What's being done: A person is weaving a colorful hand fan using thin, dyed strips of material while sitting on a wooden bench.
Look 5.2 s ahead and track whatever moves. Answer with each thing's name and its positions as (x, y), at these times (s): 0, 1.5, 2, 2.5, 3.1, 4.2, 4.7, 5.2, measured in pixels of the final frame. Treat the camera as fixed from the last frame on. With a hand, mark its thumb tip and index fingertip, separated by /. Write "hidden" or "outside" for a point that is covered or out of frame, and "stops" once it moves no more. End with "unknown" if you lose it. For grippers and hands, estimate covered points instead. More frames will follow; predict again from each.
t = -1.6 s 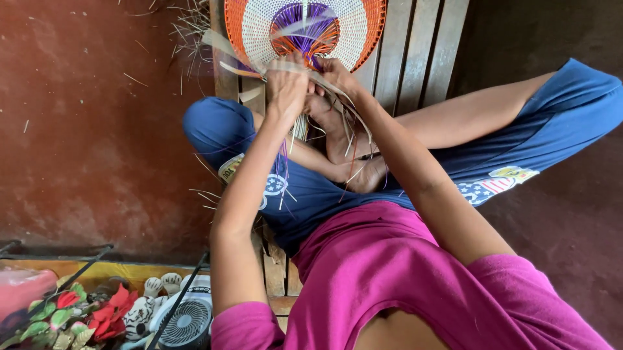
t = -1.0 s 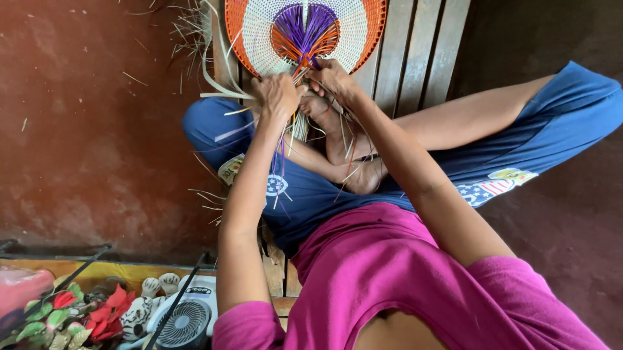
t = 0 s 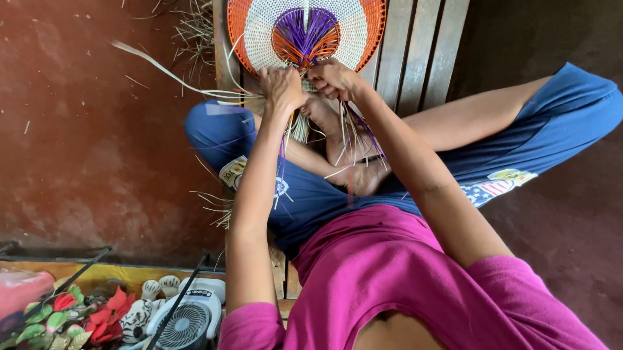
orange, white and purple woven hand fan: (306, 28) (296, 33) (294, 34) (298, 31) (295, 31) (293, 31) (298, 29) (298, 33)
left hand: (311, 91)/(293, 81) (294, 81)/(296, 86) (302, 83)/(300, 89) (295, 92)/(296, 95) (303, 80)/(298, 88) (308, 75)/(306, 75) (304, 70)/(306, 78) (317, 68)/(302, 87)
right hand: (312, 78)/(322, 78) (300, 75)/(310, 86) (301, 79)/(310, 87) (311, 78)/(319, 85) (317, 86)/(325, 100) (288, 48)/(286, 65) (316, 76)/(321, 86) (300, 65)/(296, 65)

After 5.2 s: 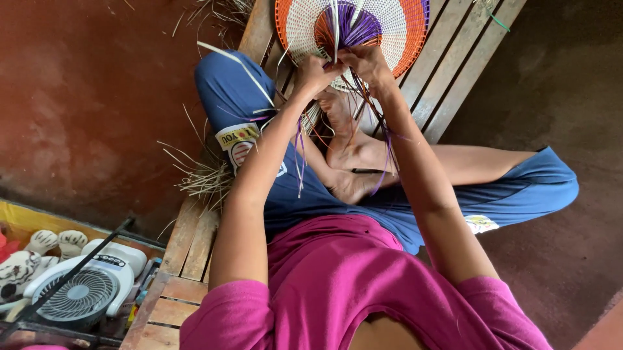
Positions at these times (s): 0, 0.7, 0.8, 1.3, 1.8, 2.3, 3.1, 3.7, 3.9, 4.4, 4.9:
left hand: (348, 67)/(326, 79) (348, 64)/(327, 81) (346, 65)/(327, 82) (343, 66)/(330, 84) (344, 66)/(331, 81) (346, 69)/(330, 82) (332, 83)/(339, 82) (340, 83)/(338, 84) stops
right hand: (344, 56)/(338, 54) (350, 83)/(361, 94) (359, 96)/(374, 108) (369, 65)/(368, 68) (354, 69)/(352, 78) (338, 98)/(333, 102) (345, 55)/(346, 73) (351, 88)/(351, 95) (344, 82)/(342, 90) (348, 69)/(341, 91) (339, 82)/(338, 91)

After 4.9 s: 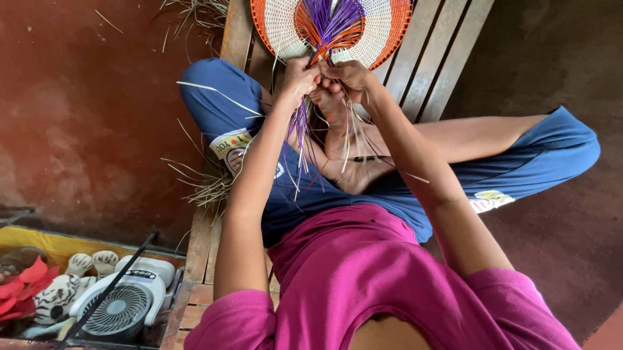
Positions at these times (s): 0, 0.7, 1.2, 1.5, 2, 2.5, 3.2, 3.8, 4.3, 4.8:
left hand: (325, 65)/(324, 68) (318, 66)/(320, 74) (320, 55)/(308, 65) (309, 55)/(306, 59) (301, 63)/(298, 76) (325, 69)/(335, 34) (308, 49)/(303, 61) (310, 52)/(302, 59) (309, 106)/(311, 107) (276, 35)/(274, 31)
right hand: (321, 69)/(321, 78) (328, 77)/(323, 70) (328, 54)/(328, 67) (322, 61)/(331, 67) (326, 54)/(333, 65) (317, 52)/(327, 65) (322, 55)/(319, 54) (318, 56)/(321, 62) (317, 70)/(319, 72) (325, 76)/(324, 74)

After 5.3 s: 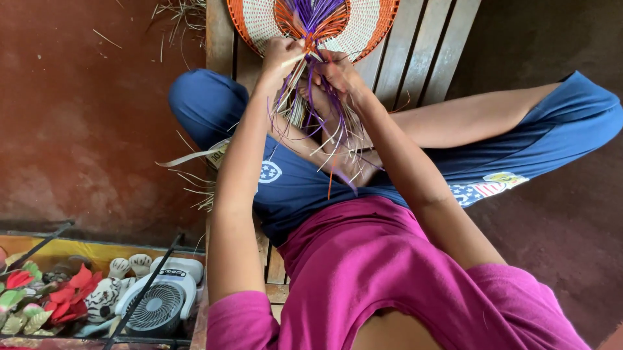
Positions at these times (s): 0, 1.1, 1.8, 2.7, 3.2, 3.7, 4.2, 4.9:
left hand: (304, 43)/(292, 59) (305, 46)/(298, 57) (300, 57)/(296, 67) (291, 76)/(297, 50) (290, 70)/(294, 66) (310, 63)/(306, 75) (301, 69)/(299, 70) (304, 65)/(298, 76)
right hand: (316, 71)/(316, 71) (314, 68)/(311, 69) (313, 64)/(318, 74) (318, 80)/(315, 47) (316, 72)/(315, 59) (318, 76)/(313, 54) (316, 72)/(309, 66) (299, 49)/(302, 60)

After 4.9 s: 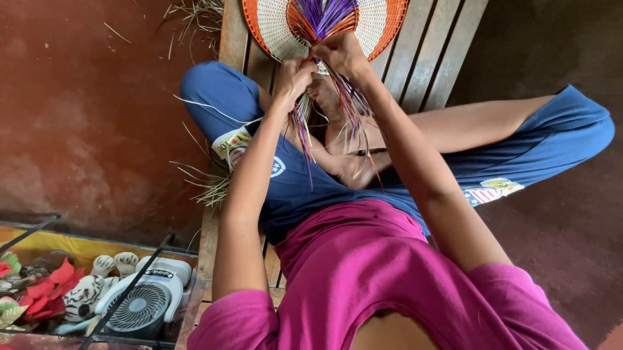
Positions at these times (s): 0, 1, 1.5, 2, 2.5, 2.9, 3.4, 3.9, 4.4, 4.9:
left hand: (316, 67)/(309, 77) (314, 61)/(311, 73) (317, 55)/(319, 66) (318, 54)/(320, 65) (322, 57)/(316, 71) (324, 54)/(317, 74) (322, 54)/(319, 73) (324, 52)/(319, 69) (322, 66)/(319, 74) (318, 68)/(319, 76)
right hand: (313, 51)/(315, 62) (319, 67)/(328, 70) (338, 48)/(340, 59) (346, 59)/(332, 61) (335, 60)/(335, 69) (329, 4)/(309, 27) (337, 54)/(323, 53) (337, 85)/(330, 87) (302, 111)/(305, 120) (329, 48)/(334, 54)

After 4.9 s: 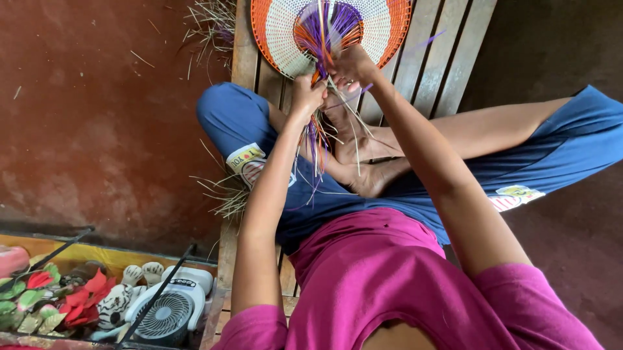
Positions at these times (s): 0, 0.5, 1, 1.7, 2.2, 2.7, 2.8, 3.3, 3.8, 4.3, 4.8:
left hand: (325, 81)/(325, 89) (326, 81)/(323, 87) (329, 76)/(325, 82) (322, 78)/(322, 89) (322, 80)/(317, 90) (320, 85)/(319, 93) (318, 87)/(318, 97) (309, 75)/(312, 78) (313, 76)/(317, 84) (304, 85)/(307, 93) (322, 70)/(324, 72)
right hand: (334, 60)/(339, 66) (332, 88)/(336, 89) (335, 83)/(338, 90) (328, 94)/(328, 93) (336, 82)/(341, 93) (331, 87)/(332, 82) (328, 84)/(335, 81) (324, 78)/(332, 78) (322, 81)/(335, 74) (323, 66)/(337, 80) (325, 61)/(338, 81)

